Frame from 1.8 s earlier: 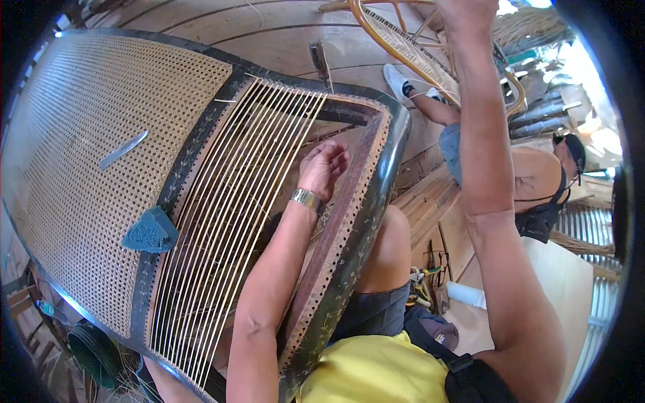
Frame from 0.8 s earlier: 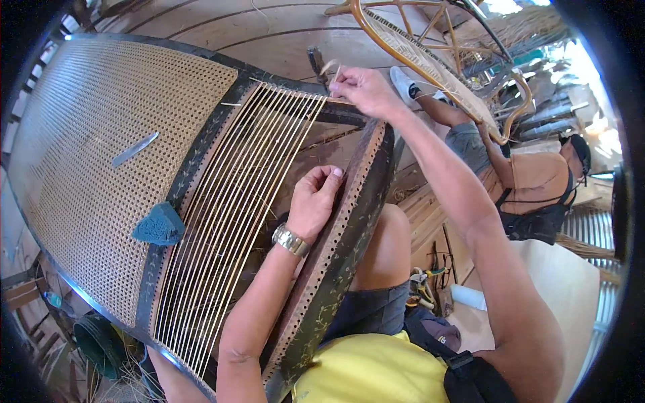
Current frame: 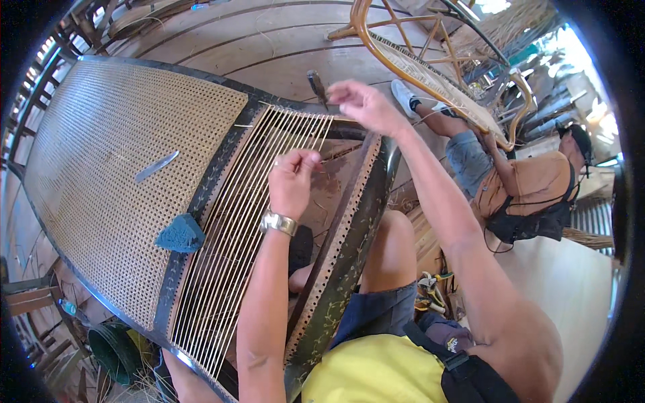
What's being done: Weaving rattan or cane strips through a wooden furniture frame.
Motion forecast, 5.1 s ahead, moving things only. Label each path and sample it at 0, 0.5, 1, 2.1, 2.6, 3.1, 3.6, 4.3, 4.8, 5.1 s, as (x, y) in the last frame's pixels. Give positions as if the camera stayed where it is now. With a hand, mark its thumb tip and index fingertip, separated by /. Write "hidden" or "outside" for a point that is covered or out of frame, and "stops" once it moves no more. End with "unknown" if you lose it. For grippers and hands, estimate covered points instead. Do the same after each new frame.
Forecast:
blue sponge: (180, 235) (180, 235) (180, 235) (180, 235) (180, 235) (169, 238) (355, 95) (338, 121) (333, 129) (313, 135)
dark-handled awl: (317, 88) (349, 52) (344, 71) (319, 87) stops
short cane strip: (324, 139) (326, 139) (323, 141) (315, 143) (329, 142) (313, 147) (314, 132) hidden hidden hidden
left hand: (315, 156)/(313, 159) (329, 168)/(321, 173) (322, 166)/(314, 172) (326, 168)/(319, 173) (322, 181)/(317, 181) (314, 182)/(314, 192) (311, 148)/(296, 153) (301, 128)/(299, 127) (321, 111)/(315, 118) (282, 111)/(304, 122)
right hand: (336, 109)/(329, 93) (339, 40)/(344, 46) (330, 54)/(339, 75) (272, 29)/(286, 39) (332, 82)/(337, 102) (185, 239)/(174, 227) (358, 97)/(354, 53) (350, 118)/(325, 94) (334, 123)/(325, 106) (319, 122)/(319, 115)

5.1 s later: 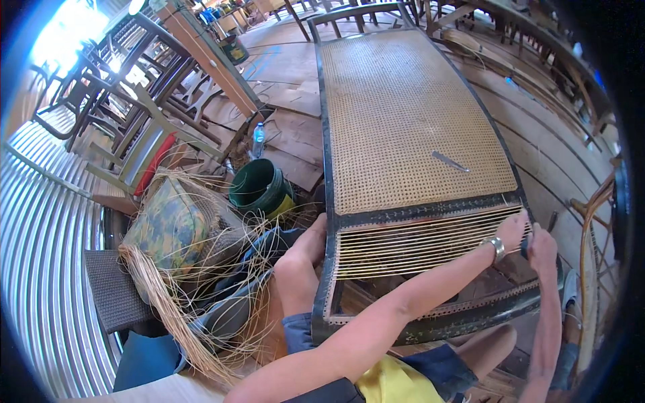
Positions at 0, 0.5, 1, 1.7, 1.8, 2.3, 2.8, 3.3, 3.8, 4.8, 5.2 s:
blue sponge: (526, 243) (542, 244) (537, 238) (525, 224) (509, 235) (530, 222) (472, 225) (393, 227) (484, 228) (418, 211) (422, 208)
left hand: (529, 214)/(529, 232) (524, 233)/(518, 232) (514, 251)/(514, 247) (353, 320)/(352, 313) (355, 321)/(354, 315) (354, 317)/(351, 313) (362, 322)/(358, 318) (363, 320)/(359, 316) (361, 322)/(358, 318) (361, 320)/(357, 316) (367, 308)/(362, 288)
right hand: (534, 239)/(537, 236) (541, 249)/(549, 219) (537, 247)/(546, 230) (526, 230)/(529, 225) (508, 243)/(509, 238) (529, 226)/(530, 227) (391, 260)/(387, 254) (390, 229)/(402, 219) (485, 230)/(494, 218) (428, 214)/(421, 199) (518, 228)/(527, 211)

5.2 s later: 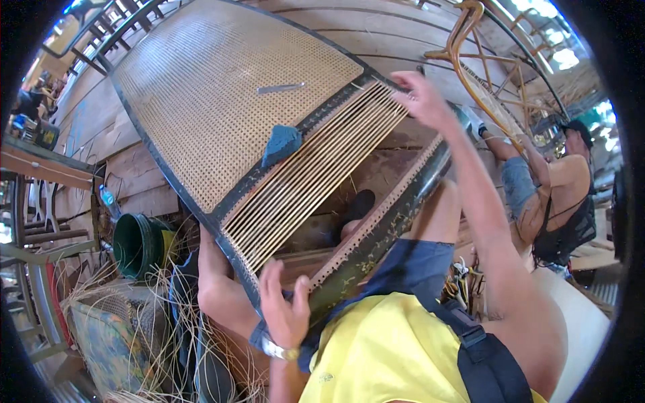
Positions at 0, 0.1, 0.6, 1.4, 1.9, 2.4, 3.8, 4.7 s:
long cane strip: hidden hidden hidden hidden hidden (168, 254) (262, 271) (245, 295)
left hand: (304, 276)/(283, 262) (299, 241)/(273, 222) (290, 224)/(287, 204) (218, 341)/(217, 335) (195, 265)/(187, 273) (182, 238)/(173, 238) (199, 336)/(200, 346) (163, 373)/(163, 382)
right hand: (396, 98)/(396, 78) (427, 109)/(431, 91) (438, 126)/(443, 121) (318, 159)/(314, 147) (286, 257)/(284, 253) (289, 262)/(288, 257) (368, 166)/(381, 163) (401, 133)/(412, 128)

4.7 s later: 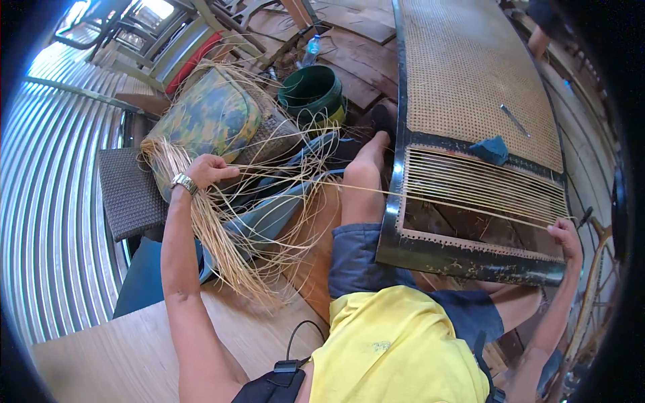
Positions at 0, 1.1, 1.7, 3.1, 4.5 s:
long cane strip: (393, 193) (440, 183) hidden (476, 174) (490, 210)
left hand: (238, 171)/(224, 177) (295, 169)/(285, 179) (505, 166)/(506, 172) (358, 145)/(354, 149) (411, 129)/(410, 131)
right hand: (549, 229)/(556, 234) (579, 214)/(578, 216) unknown

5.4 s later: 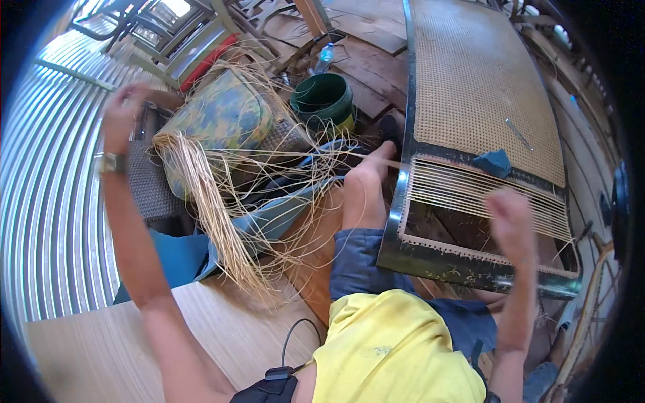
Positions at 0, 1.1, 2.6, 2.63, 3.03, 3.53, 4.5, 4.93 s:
long cane strip: (348, 154) (371, 234) hidden hidden hidden hidden hidden hidden
bunch of loose cane strips: (312, 166) (312, 166) (312, 166) (312, 166) (312, 166) (337, 125) (361, 157) (365, 157)
left hand: (134, 104)/(128, 95) (383, 190)/(370, 175) (306, 278)/(302, 260) (316, 268)/(313, 250) (342, 99)/(329, 98) (342, 140)/(337, 138) (363, 174)/(372, 178) (372, 179)/(378, 184)
right hand: (492, 207)/(495, 203) (565, 234)/(564, 234) (542, 241)/(542, 240) (542, 241)/(543, 240) (541, 242)/(542, 241) (541, 244)/(541, 245) (405, 167)/(403, 152) (392, 160)/(385, 145)

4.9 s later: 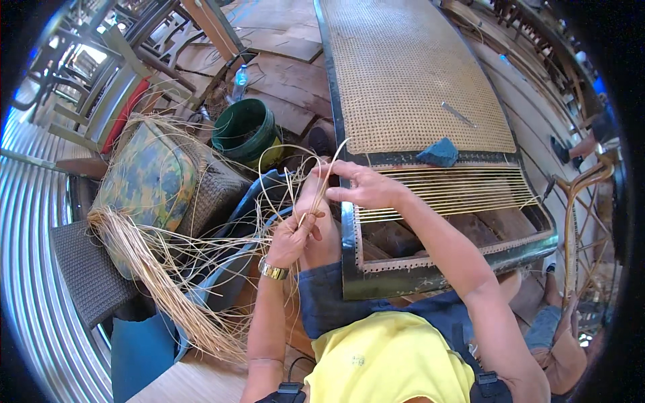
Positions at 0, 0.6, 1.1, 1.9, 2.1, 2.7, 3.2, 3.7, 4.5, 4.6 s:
bunch of loose cane strips: (300, 201) (279, 198) (286, 205) (246, 204) (243, 212) (243, 214) (240, 223) (218, 242) (231, 244) (231, 244)
long cane strip: (331, 166) (402, 182) (435, 223) (404, 171) (393, 177) (265, 210) (263, 224) (384, 225) stops
left hand: (314, 215)/(322, 216) (298, 212)/(297, 213) (297, 219)/(297, 225) (248, 207)/(234, 208) (232, 216)/(232, 222) (235, 218)/(238, 222) (236, 223)/(233, 231) (210, 238)/(202, 245) (147, 237)/(145, 226) (174, 249)/(162, 225)
right hand: (331, 190)/(320, 175) (529, 151)/(525, 151) (407, 189)/(407, 163) (561, 145)/(562, 147) (541, 149)/(547, 147) (301, 223)/(291, 208) (281, 228)/(286, 221) (578, 192)/(581, 189) (565, 207)/(571, 207) (560, 200)/(567, 199)

